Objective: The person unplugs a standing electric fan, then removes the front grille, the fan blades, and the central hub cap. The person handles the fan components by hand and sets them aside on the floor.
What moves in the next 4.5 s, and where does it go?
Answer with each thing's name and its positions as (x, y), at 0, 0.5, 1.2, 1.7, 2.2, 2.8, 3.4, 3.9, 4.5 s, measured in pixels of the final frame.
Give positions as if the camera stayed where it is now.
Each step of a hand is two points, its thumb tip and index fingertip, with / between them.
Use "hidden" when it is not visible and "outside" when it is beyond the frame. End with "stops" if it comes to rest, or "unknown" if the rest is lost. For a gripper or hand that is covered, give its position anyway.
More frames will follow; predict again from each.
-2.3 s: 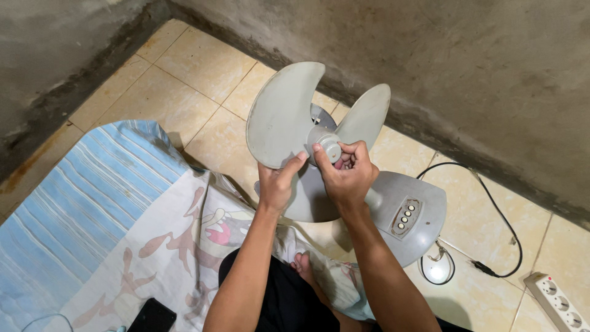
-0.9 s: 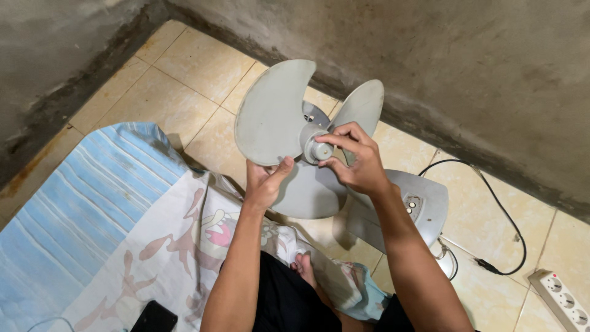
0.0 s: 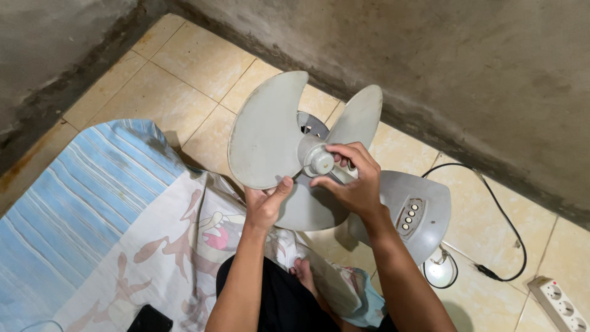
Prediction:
round grey hub cap: (322, 162) (318, 165) (314, 164) (313, 166) (313, 169) (315, 165) (313, 164) (309, 166) (307, 166)
right hand: (309, 180)/(328, 146) (320, 177)/(316, 153) (301, 177)/(323, 157) (313, 179)/(308, 157) (313, 179)/(310, 158) (321, 176)/(311, 153) (302, 181)/(320, 154) (310, 179)/(307, 155) (310, 182)/(308, 155)

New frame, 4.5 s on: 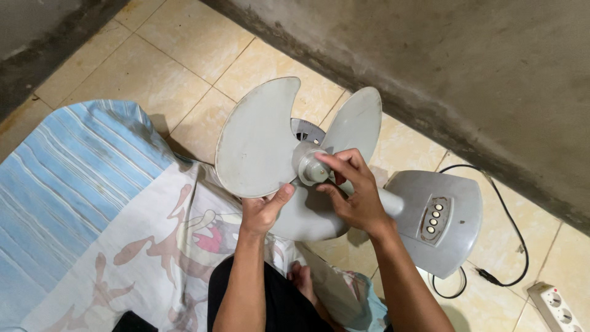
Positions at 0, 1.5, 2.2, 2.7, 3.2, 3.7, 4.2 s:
left hand: (288, 188)/(281, 169) (290, 185)/(282, 168) (290, 185)/(282, 166) (290, 184)/(281, 164) (289, 184)/(279, 162) (288, 180)/(282, 163) (267, 187)/(265, 153)
right hand: (318, 188)/(318, 158) (308, 188)/(322, 153) (308, 181)/(327, 158) (312, 182)/(312, 154) (307, 187)/(319, 148) (307, 180)/(315, 154) (310, 180)/(314, 155)

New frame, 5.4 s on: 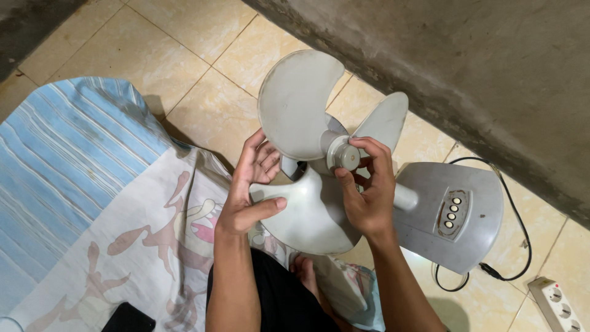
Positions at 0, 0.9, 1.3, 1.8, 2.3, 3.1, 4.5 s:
grey three-blade fan propeller: (324, 149) (321, 151) (321, 151) (319, 152) (301, 155) stops
round grey hub cap: (347, 156) (345, 153) (346, 153) (343, 155) (325, 158) stops
left hand: (280, 205)/(269, 127) (273, 203)/(269, 145) (274, 201)/(272, 140) (268, 202)/(269, 157) (251, 206)/(251, 168) (253, 206)/(256, 150) (251, 205)/(256, 151)
right hand: (336, 166)/(353, 142) (333, 163)/(352, 141) (333, 164)/(353, 140) (333, 171)/(345, 141) (320, 182)/(335, 140) (323, 174)/(333, 142) (320, 172)/(331, 145)

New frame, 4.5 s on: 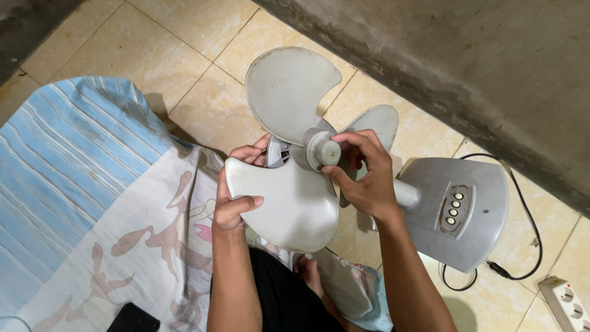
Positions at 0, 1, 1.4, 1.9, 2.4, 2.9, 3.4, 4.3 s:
left hand: (254, 203)/(258, 149) (254, 205)/(257, 156) (253, 205)/(257, 157) (252, 206)/(256, 157) (254, 205)/(257, 157) stops

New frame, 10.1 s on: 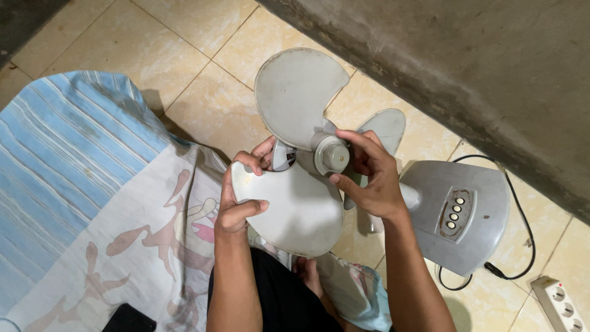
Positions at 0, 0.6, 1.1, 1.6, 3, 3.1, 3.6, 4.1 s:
right hand: (329, 179)/(339, 136) (327, 176)/(340, 144) (330, 176)/(338, 145) (329, 180)/(340, 137) (330, 176)/(344, 148) (329, 176)/(344, 149) (332, 177)/(338, 145) (328, 178)/(345, 146)

